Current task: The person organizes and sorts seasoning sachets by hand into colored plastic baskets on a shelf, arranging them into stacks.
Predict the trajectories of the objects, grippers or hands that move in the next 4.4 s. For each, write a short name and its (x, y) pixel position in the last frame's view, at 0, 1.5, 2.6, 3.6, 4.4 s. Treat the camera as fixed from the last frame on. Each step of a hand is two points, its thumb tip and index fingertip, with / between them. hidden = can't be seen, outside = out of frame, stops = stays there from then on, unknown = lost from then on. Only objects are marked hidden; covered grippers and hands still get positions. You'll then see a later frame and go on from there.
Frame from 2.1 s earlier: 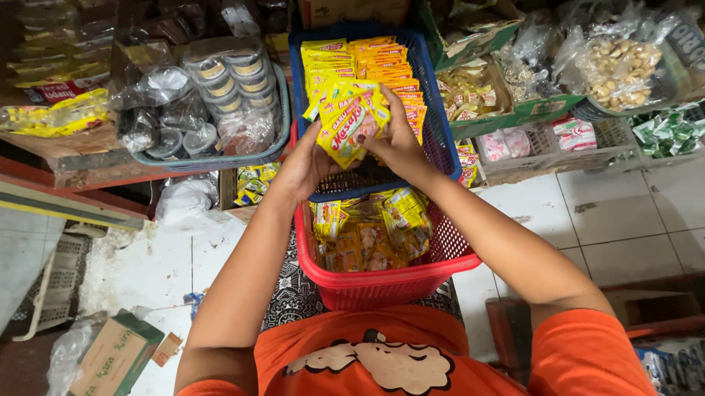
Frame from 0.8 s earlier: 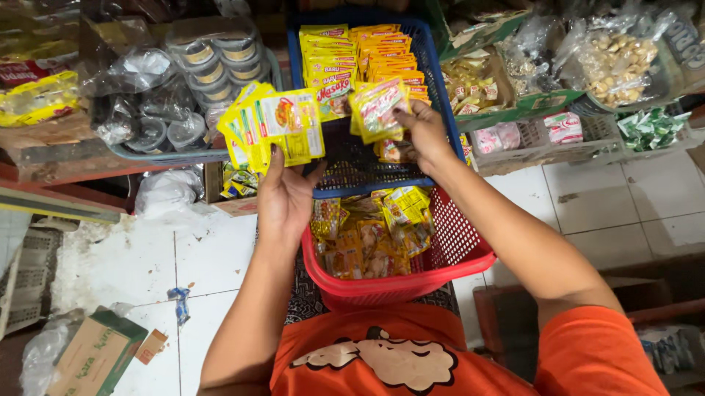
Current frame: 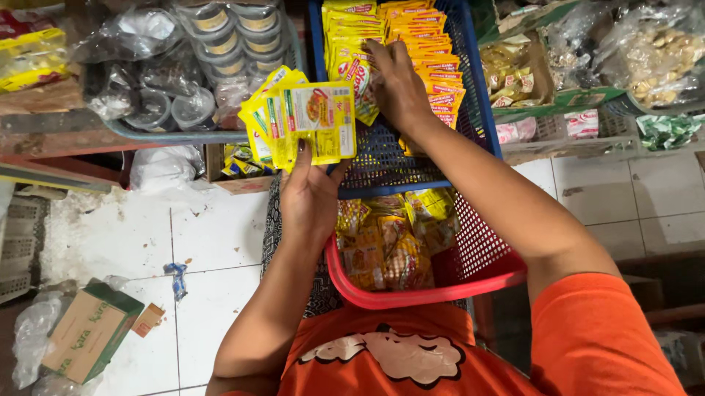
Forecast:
bunch of yellow Masako sachets: (302, 121) (330, 122) (366, 140) (369, 146) (368, 148)
small stack of yellow Masako sachets: (358, 81) (357, 78) (346, 94) stops
left hand: (303, 146)/(307, 123) (329, 151)/(323, 132) (396, 165)/(387, 139) (365, 161)/(373, 149) (348, 159)/(360, 147)
right hand: (380, 83)/(373, 47) (381, 90)/(388, 64) (378, 187)/(384, 149) (380, 167)/(402, 105) (386, 160)/(396, 112)

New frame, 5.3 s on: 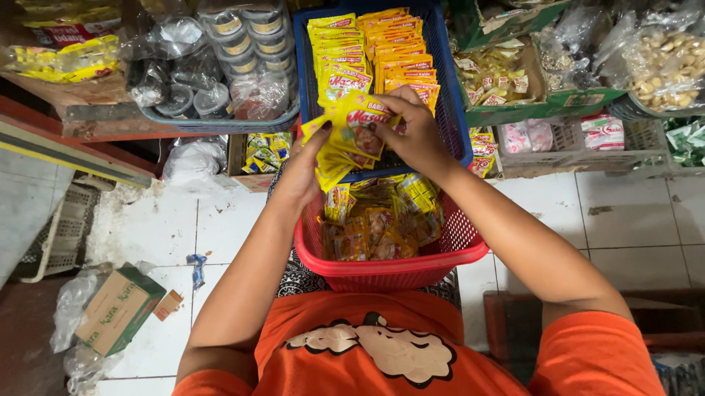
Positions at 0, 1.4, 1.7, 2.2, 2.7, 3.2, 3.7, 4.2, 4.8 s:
bunch of yellow Masako sachets: (349, 133) (360, 132) (366, 130) (392, 96) (340, 91) (336, 99) (342, 87) stops
left hand: (327, 132)/(339, 122) (330, 123)/(335, 124) (345, 137)/(334, 116) (307, 170)/(294, 131) (304, 174)/(291, 131) (302, 171)/(291, 128) (307, 169)/(294, 127) (307, 168)/(297, 126) (307, 153)/(303, 110)
right hand: (378, 127)/(373, 99) (362, 148)/(353, 127) (365, 145)/(357, 120) (385, 113)/(392, 97) (343, 103)/(352, 82) (335, 113)/(339, 104) (334, 102)/(328, 94) (380, 153)/(386, 137) (381, 153)/(393, 156)

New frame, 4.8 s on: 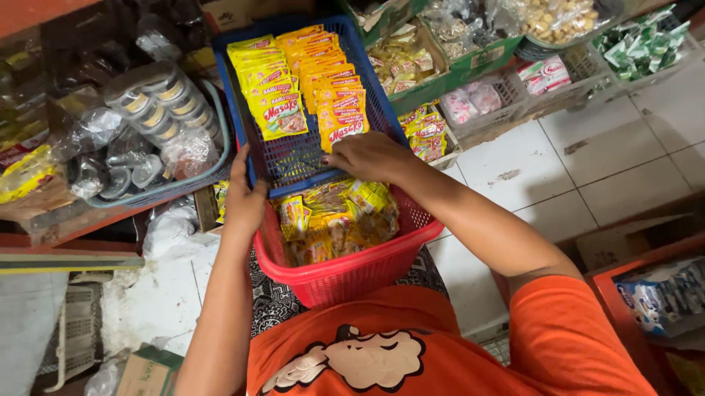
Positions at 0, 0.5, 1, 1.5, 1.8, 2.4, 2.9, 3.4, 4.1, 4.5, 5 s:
small clear plastic packet: hidden hidden hidden hidden hidden (487, 2) (489, 4) (492, 7) (488, 28) (488, 39) (501, 18)
left hand: (262, 183)/(245, 145) (259, 179)/(245, 142) (263, 178)/(250, 140) (258, 173)/(246, 135) (254, 173)/(241, 134) (251, 177)/(237, 139) (250, 175)/(236, 138) (252, 177)/(238, 139) (255, 176)/(243, 137) stops
right hand: (326, 162)/(341, 161) (329, 162)/(348, 160) (334, 160)/(345, 159) (473, 26)/(476, 2) (458, 29)/(468, 15) outside unknown

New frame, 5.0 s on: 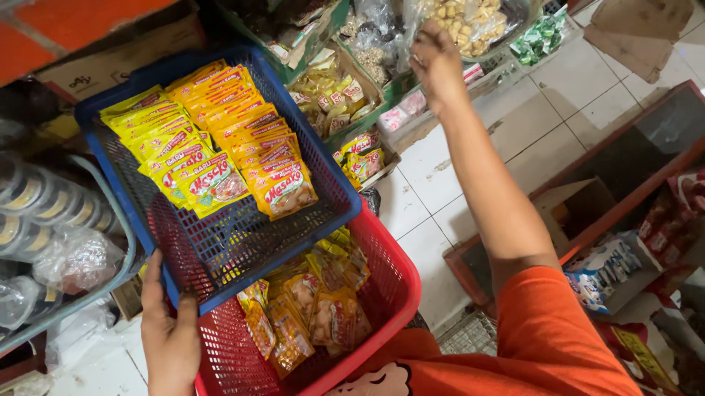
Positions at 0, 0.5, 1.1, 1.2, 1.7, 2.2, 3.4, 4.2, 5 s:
left hand: (189, 294)/(158, 254) (189, 299)/(161, 258) (189, 302)/(158, 261) (189, 302)/(157, 262) (194, 301)/(162, 261) (194, 298)/(156, 261) (234, 266)/(236, 248) (235, 273)/(235, 261) (245, 271)/(242, 249)
right hand: (418, 44)/(421, 19) (242, 311)/(201, 290) (235, 295)/(236, 280) (234, 298)/(238, 282) (238, 298)/(253, 281) (246, 302)/(254, 283) (249, 310)/(244, 291) (327, 313)/(316, 315) (285, 313)/(262, 316)

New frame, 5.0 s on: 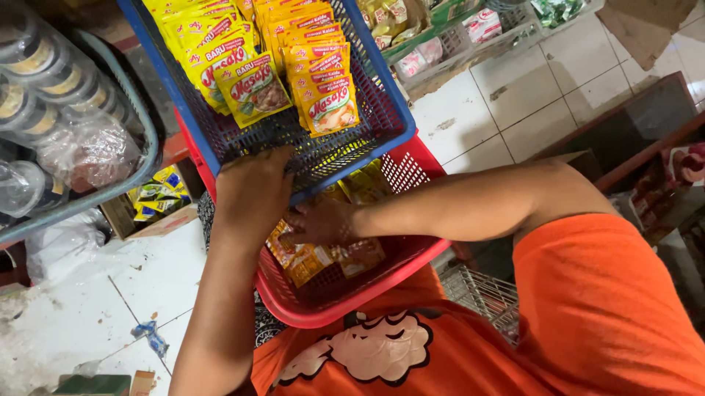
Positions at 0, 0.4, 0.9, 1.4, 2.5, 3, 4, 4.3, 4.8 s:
bunch of orange Masako sachets: (314, 242) (311, 237) (333, 250) (302, 178) (291, 127) (267, 122) (227, 95) (230, 100) (222, 108)
small stack of orange Masako sachets: hidden hidden hidden hidden hidden hidden (270, 109) (285, 100) (288, 83)
left hand: (290, 176)/(289, 152) (289, 176)/(287, 158) (289, 171)/(285, 157) (283, 160)/(280, 130) (261, 147)/(260, 114) (282, 153)/(275, 119) (268, 139)/(256, 110) (260, 144)/(261, 115) (250, 140)/(249, 114)
right hand: (305, 237)/(281, 236) (299, 238)/(296, 227) (330, 248)/(307, 243) (330, 180)/(296, 162) (316, 135)/(290, 106) (292, 117)/(287, 63) (291, 120)/(289, 54) (293, 125)/(289, 56) (300, 101)/(291, 73)

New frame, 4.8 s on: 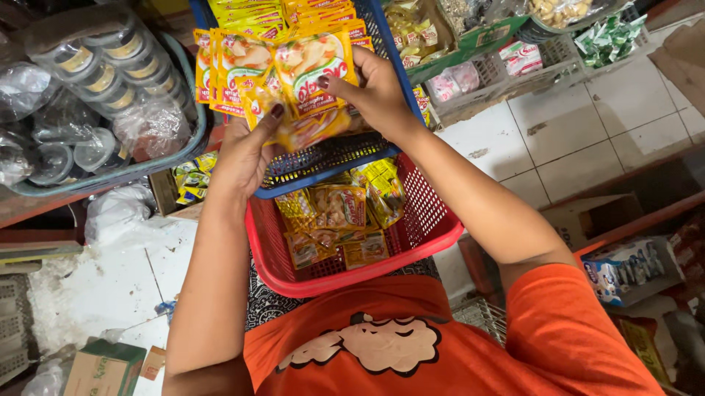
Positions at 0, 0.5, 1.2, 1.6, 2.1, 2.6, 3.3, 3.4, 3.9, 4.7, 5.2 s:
bunch of orange Masako sachets: (259, 86) (264, 89) (276, 89) (253, 79) (250, 81) (251, 87) (253, 87) stops
small stack of orange Masako sachets: (316, 70) (358, 38) (352, 54) (350, 55) (364, 91) (341, 83) (342, 77) (342, 76) (343, 74) (348, 76) (343, 79)
left hand: (278, 117)/(281, 96) (275, 118)/(265, 89) (283, 117)/(276, 84) (265, 103)/(256, 74) (260, 106)/(258, 88) stops
right hand: (324, 86)/(320, 64) (373, 50)/(380, 24) (362, 63)/(369, 32) (364, 65)/(364, 33) (379, 91)/(358, 66) (360, 97)/(342, 68) (374, 110)/(350, 92) (370, 98)/(345, 85) (341, 95)/(327, 83) (396, 91)/(383, 88) (354, 76)/(352, 67)

